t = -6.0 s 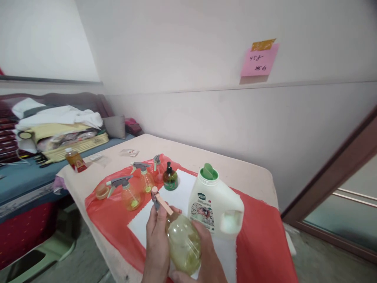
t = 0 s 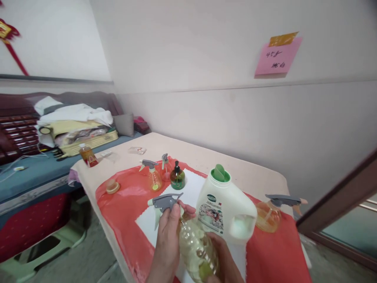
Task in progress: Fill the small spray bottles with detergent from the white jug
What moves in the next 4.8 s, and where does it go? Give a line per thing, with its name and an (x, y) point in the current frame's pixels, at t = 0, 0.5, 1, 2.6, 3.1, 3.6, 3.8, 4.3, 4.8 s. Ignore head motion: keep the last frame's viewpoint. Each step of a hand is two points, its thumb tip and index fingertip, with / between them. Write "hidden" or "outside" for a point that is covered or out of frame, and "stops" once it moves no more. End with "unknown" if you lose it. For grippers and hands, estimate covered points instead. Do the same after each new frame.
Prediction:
yellow ribbed spray bottle body: (197, 249) (202, 252) (198, 244) (192, 242) stops
grey spray head with pale green trigger: (166, 204) (165, 204) (97, 215) (130, 202) (131, 200) stops
white detergent jug with green spout: (224, 208) (224, 208) (224, 208) hidden hidden hidden (281, 253) stops
left hand: (177, 203)/(184, 205) (177, 204)/(184, 207) (106, 201)/(121, 197) (140, 193)/(144, 192) (143, 193)/(148, 194) stops

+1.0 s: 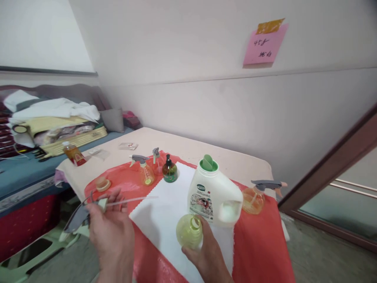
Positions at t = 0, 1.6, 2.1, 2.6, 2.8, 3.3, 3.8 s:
grey spray head with pale green trigger: (82, 214) (119, 198) (121, 197) stops
white detergent jug with green spout: (214, 196) hidden hidden hidden (262, 232) stops
left hand: (92, 199)/(109, 195) (129, 189)/(135, 188) (132, 188)/(138, 189) (134, 187)/(138, 187) stops

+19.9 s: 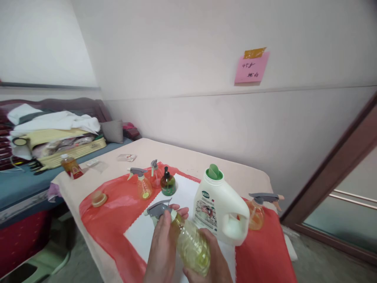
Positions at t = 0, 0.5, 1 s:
grey spray head with pale green trigger: (159, 210) (160, 210) (148, 214)
left hand: (166, 210)/(176, 208) (171, 210)/(177, 215) (161, 209)/(166, 214)
right hand: (192, 267)/(199, 230) (204, 245)/(193, 236) (203, 242)/(188, 238)

